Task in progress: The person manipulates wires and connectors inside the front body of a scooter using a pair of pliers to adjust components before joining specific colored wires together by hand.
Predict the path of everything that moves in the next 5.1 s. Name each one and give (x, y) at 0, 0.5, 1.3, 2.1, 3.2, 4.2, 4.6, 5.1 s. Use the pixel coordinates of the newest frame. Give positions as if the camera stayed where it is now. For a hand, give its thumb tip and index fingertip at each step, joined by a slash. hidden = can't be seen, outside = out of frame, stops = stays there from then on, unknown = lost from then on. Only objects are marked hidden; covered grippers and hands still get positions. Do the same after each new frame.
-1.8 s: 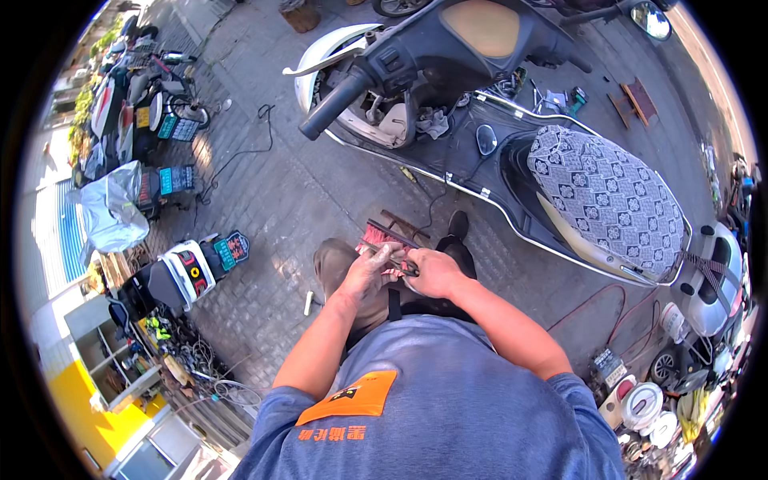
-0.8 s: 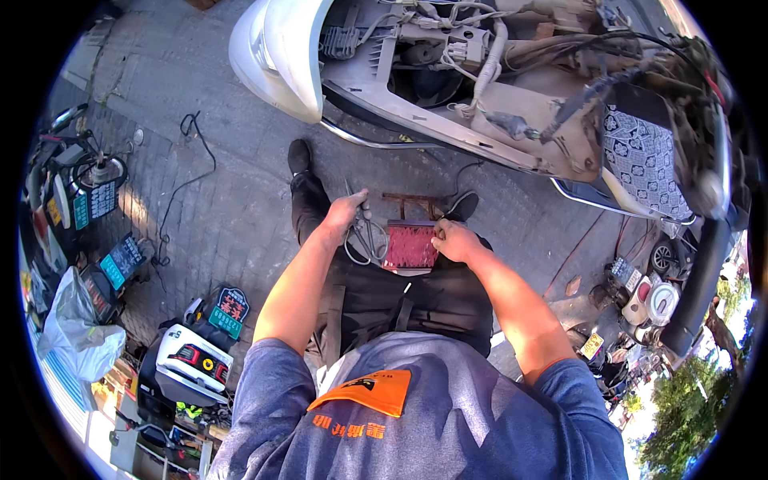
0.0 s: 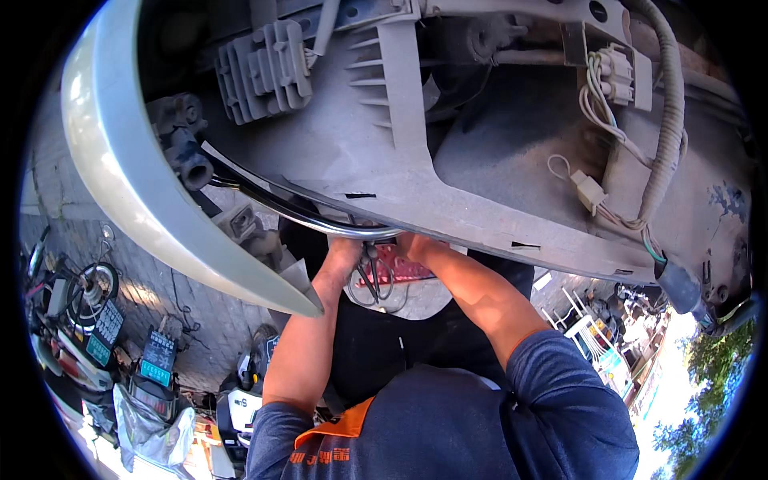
large metal scissors: (371, 271) (358, 257) (400, 203) (553, 257) hidden (747, 300) (749, 292) hidden
left hand: (367, 225)/(372, 229) (356, 188)/(382, 179) (408, 164)/(411, 180) unknown
right hand: (397, 249)/(399, 242) (356, 252)/(359, 251) (402, 230)/(416, 212) (515, 280)/(525, 268) unknown

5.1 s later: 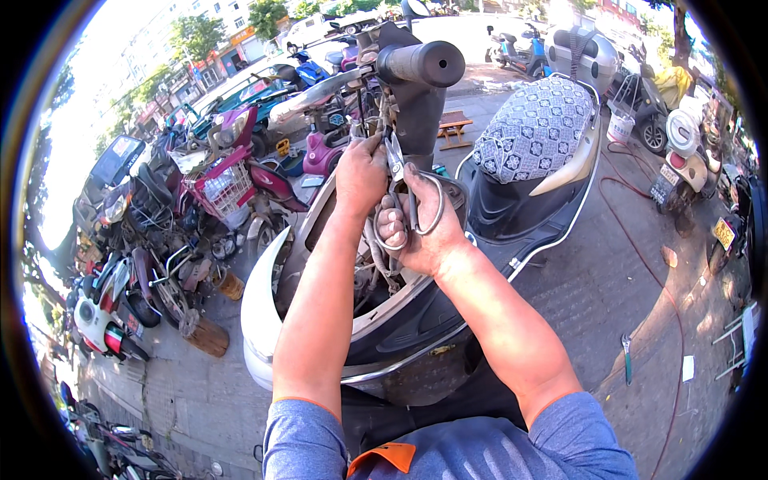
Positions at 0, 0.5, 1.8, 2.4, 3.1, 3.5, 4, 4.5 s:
large metal scissors: (400, 184) (393, 178) (388, 179) (393, 184) (392, 178) (391, 172) (387, 178) (378, 197)
left hand: (383, 147)/(383, 136) (381, 147)/(380, 135) (380, 146)/(378, 133) (380, 149)/(379, 140) (380, 147)/(380, 137) (379, 148)/(379, 138) (379, 147)/(381, 138) (376, 144)/(383, 152)
right hand: (409, 164)/(393, 201) (394, 165)/(382, 197) (384, 172)/(375, 198) (400, 167)/(384, 197) (398, 160)/(383, 196) (384, 162)/(375, 200) (375, 171)/(372, 203) (369, 199)/(370, 233)

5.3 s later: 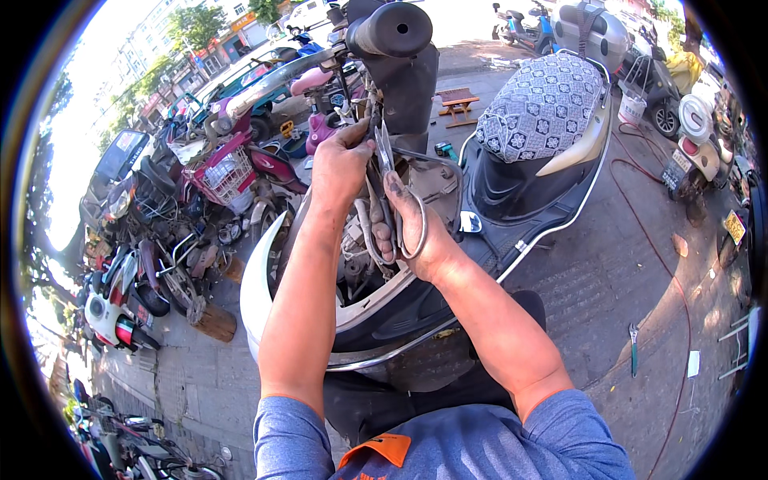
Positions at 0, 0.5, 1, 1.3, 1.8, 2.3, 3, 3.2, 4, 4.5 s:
right hand: (393, 170)/(374, 211) (380, 174)/(364, 208) (385, 172)/(372, 206) (380, 182)/(372, 212) (380, 183)/(371, 209) (389, 178)/(376, 210) (403, 152)/(380, 193) (395, 152)/(378, 192) (377, 178)/(364, 206) (389, 170)/(378, 207)

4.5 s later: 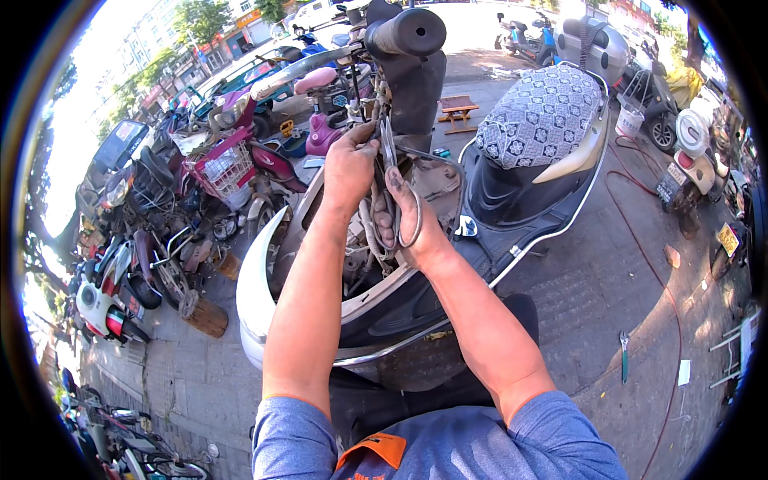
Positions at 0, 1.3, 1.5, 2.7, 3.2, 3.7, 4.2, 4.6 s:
left hand: (375, 140)/(374, 125) (377, 142)/(376, 122) (376, 142)/(375, 124) (375, 143)/(374, 123) (379, 124)/(372, 123) (377, 116)/(372, 119) stops
right hand: (394, 167)/(381, 203) (400, 151)/(379, 189) (381, 160)/(371, 193) (374, 172)/(366, 197) (393, 171)/(373, 192) (398, 170)/(386, 207) (409, 151)/(387, 195) (403, 157)/(384, 190)

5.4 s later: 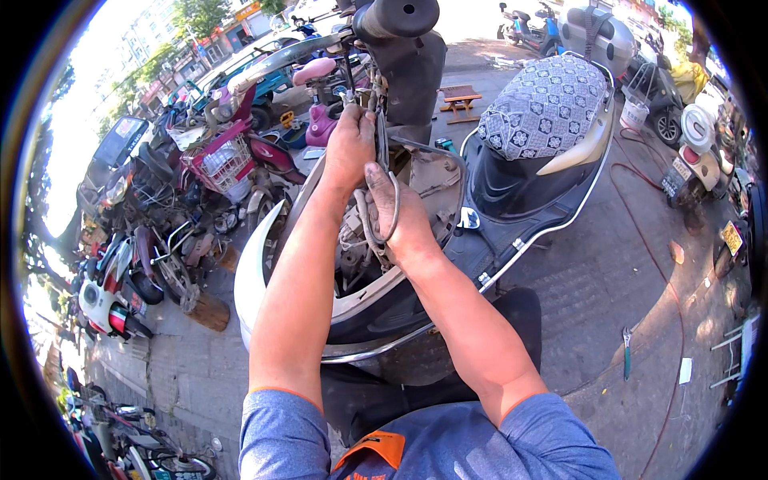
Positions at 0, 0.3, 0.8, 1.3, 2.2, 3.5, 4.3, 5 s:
large metal scissors: (384, 172) (398, 177) (400, 161) (396, 163) (408, 155) (458, 280) (487, 345) (520, 349)
scooter wiring bundle: (372, 114) (375, 115) (376, 113) (376, 112) (378, 110) (372, 112) (371, 125) (359, 134)
left hand: (371, 112)/(368, 116) (372, 112)/(370, 115) (374, 113)/(374, 115) (374, 115)/(375, 116) (376, 115)/(375, 117) (375, 98)/(362, 104) (372, 99)/(378, 105) (357, 106)/(364, 112)
right hand: (370, 169)/(366, 191) (394, 175)/(385, 206) (407, 139)/(396, 189) (396, 146)/(390, 190) (411, 132)/(403, 178) (460, 298)/(453, 318) (488, 343)/(475, 363) (511, 353)/(501, 374)

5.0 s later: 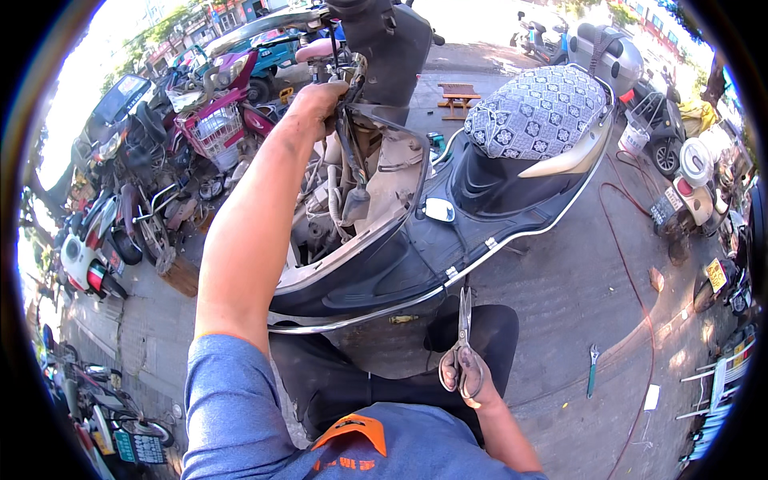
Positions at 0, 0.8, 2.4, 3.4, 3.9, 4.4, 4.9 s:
large metal scissors: (464, 337) (425, 322) (415, 254) (415, 254) hidden hidden hidden
scooter wiring bundle: (343, 110) (324, 111) (336, 92) (338, 93) (351, 92) stops
right hand: (465, 347)/(453, 367) (423, 343)/(441, 337) (361, 95)/(369, 96) (357, 86)/(366, 85) (349, 91)/(362, 94) (355, 86)/(383, 84) (355, 86)/(367, 87)

